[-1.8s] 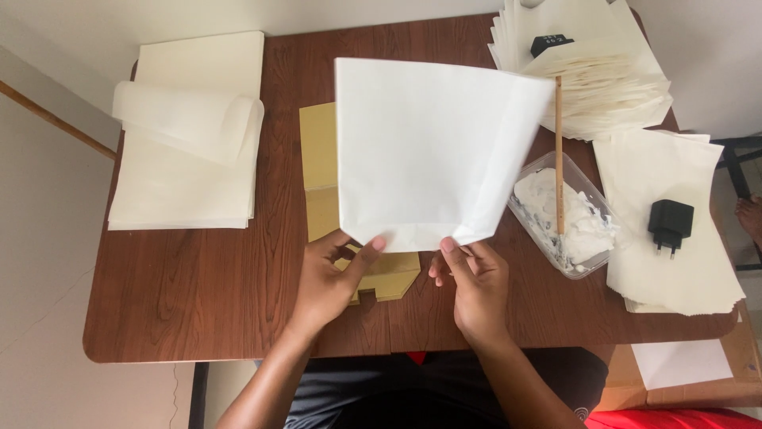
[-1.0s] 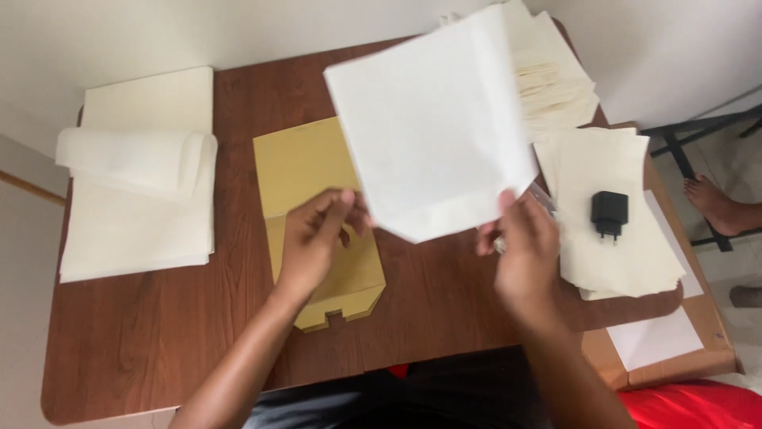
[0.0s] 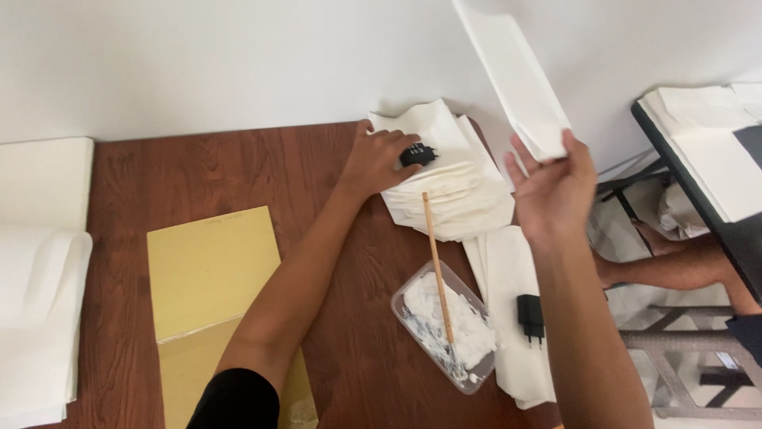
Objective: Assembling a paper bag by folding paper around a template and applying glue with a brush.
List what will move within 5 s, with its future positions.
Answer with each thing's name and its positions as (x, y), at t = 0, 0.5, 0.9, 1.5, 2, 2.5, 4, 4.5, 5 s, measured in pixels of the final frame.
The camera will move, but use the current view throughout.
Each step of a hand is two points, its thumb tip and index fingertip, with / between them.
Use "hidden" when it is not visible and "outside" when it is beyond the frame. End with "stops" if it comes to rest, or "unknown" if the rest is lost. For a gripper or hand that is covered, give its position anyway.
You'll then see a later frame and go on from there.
white folded paper bag: (514, 79) (433, 117) (431, 140) (447, 137) (445, 134) (423, 139) stops
black charger with white markings: (417, 155) (400, 147) (343, 102) (429, 119) (426, 133) (433, 148) (381, 168) stops
left hand: (414, 169)/(416, 141) (410, 151)/(404, 134) (346, 107)/(336, 103) (431, 128)/(412, 125) (429, 140)/(410, 132) (433, 154)/(422, 142) outside outside outside
right hand: (567, 132)/(550, 136) (491, 136)/(485, 149) (488, 147)/(485, 162) (488, 157)/(500, 173) (480, 134)/(472, 151) (472, 159)/(476, 159) (420, 414)/(425, 395) (383, 408)/(381, 393) outside/(98, 402)

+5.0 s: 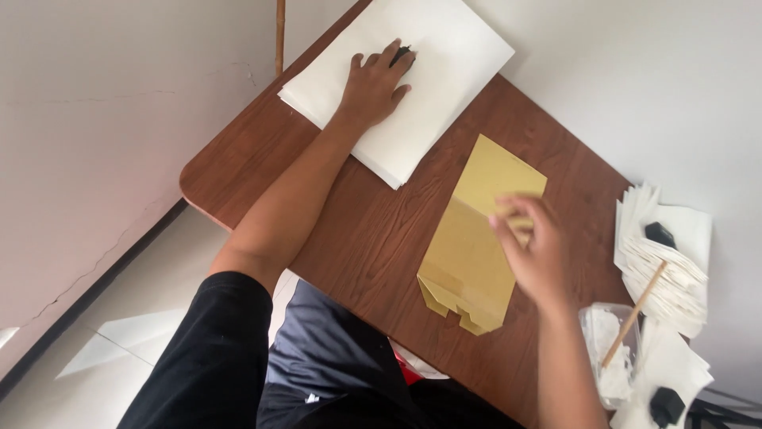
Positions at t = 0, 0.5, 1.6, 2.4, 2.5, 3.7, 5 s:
yellow cardboard template: (479, 234) (479, 234) (479, 234) (479, 234) (479, 234) (501, 227) (501, 209)
white paper sheet: (411, 101) (404, 104) (538, 154) (590, 403) outside (581, 392) (540, 301)
left hand: (405, 86)/(410, 54) (392, 76)/(405, 43) (395, 79)/(394, 47) (471, 156)/(441, 155) (472, 215)/(449, 185) (503, 221)/(484, 179) (500, 208)/(493, 170)
right hand: (496, 216)/(497, 203) (455, 97)/(461, 102) (614, 163)/(615, 153) (690, 350)/(696, 362) (696, 377)/(700, 390) (629, 354)/(627, 371) (612, 253)/(566, 252)

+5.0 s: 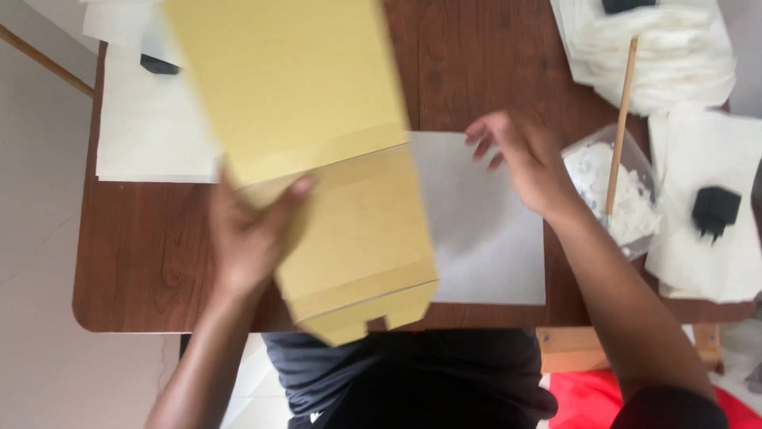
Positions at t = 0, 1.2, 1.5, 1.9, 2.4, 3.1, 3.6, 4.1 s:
yellow cardboard template: (324, 169) (462, 130) (456, 132) (449, 135) (449, 131) stops
white paper sheet: (458, 220) (376, 204) (376, 198) (374, 197) (374, 184) stops
left hand: (311, 176)/(279, 136) (342, 176)/(329, 131) (339, 174)/(328, 130) (341, 174)/(326, 126) (314, 166)/(320, 118) (289, 141)/(295, 121) stops
right hand: (499, 120)/(469, 139) (514, 156)/(532, 115) (505, 157)/(521, 116) (502, 157)/(516, 118) (504, 152)/(509, 125) (502, 147)/(500, 139) stops

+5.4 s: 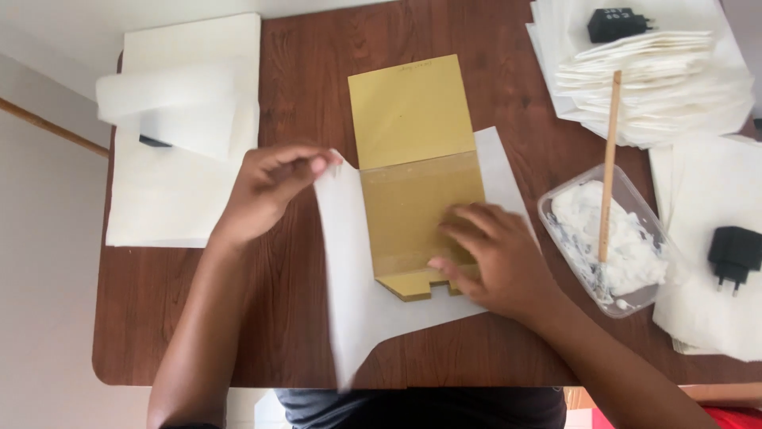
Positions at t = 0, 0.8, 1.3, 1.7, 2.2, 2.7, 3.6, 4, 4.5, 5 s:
yellow cardboard template: (419, 175) (433, 184) (428, 157) (402, 177) (408, 183) (410, 184) (411, 185) (413, 189) (423, 161) (426, 152)
white paper sheet: (357, 256) (334, 223) (341, 251) (334, 260) (340, 261) (341, 262) (340, 262) (339, 277) (394, 215) (395, 266)
left hand: (323, 162)/(338, 164) (283, 203)/(278, 175) (271, 244)/(271, 224) (259, 263)/(232, 250) (260, 264)/(228, 251) (259, 266)/(228, 252) (263, 261)/(252, 273) (344, 257)/(310, 263) (436, 264)/(412, 276) (353, 194)/(333, 182)
right hand: (432, 261)/(439, 229) (395, 305)/(404, 264) (453, 257)/(421, 242) (438, 279)/(408, 267) (440, 290)/(417, 280) (442, 286)/(420, 277) (411, 337)/(419, 297) (419, 316)/(411, 294) (434, 242)/(441, 200) (449, 239)/(459, 198)

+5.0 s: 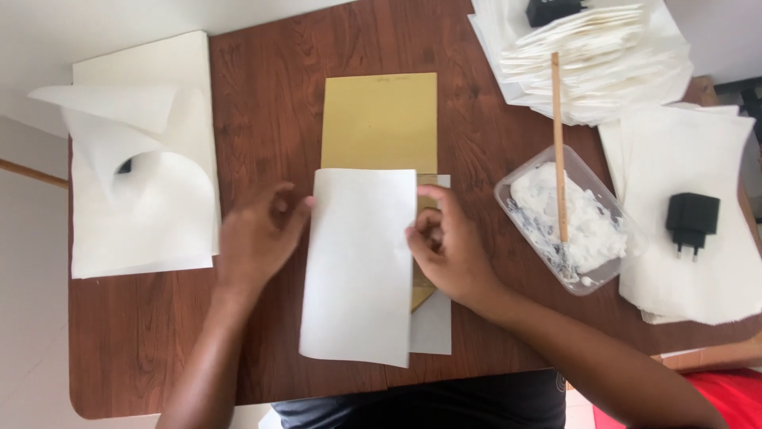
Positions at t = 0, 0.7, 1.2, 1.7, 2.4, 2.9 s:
yellow cardboard template: (379, 149) (380, 156) (382, 154) (379, 150) (360, 152) (361, 152)
white paper sheet: (361, 265) (377, 267) (380, 265) (380, 267) (387, 273) (385, 273)
left hand: (312, 198)/(293, 188) (348, 217)/(315, 196) (337, 206)/(321, 195) (332, 202)/(327, 187) (315, 221)/(319, 212) (309, 221)/(313, 215)
right hand: (411, 233)/(418, 191) (421, 233)/(438, 193) (429, 228)/(437, 194) (433, 223)/(450, 181) (447, 212)/(435, 222) (445, 210)/(431, 212)

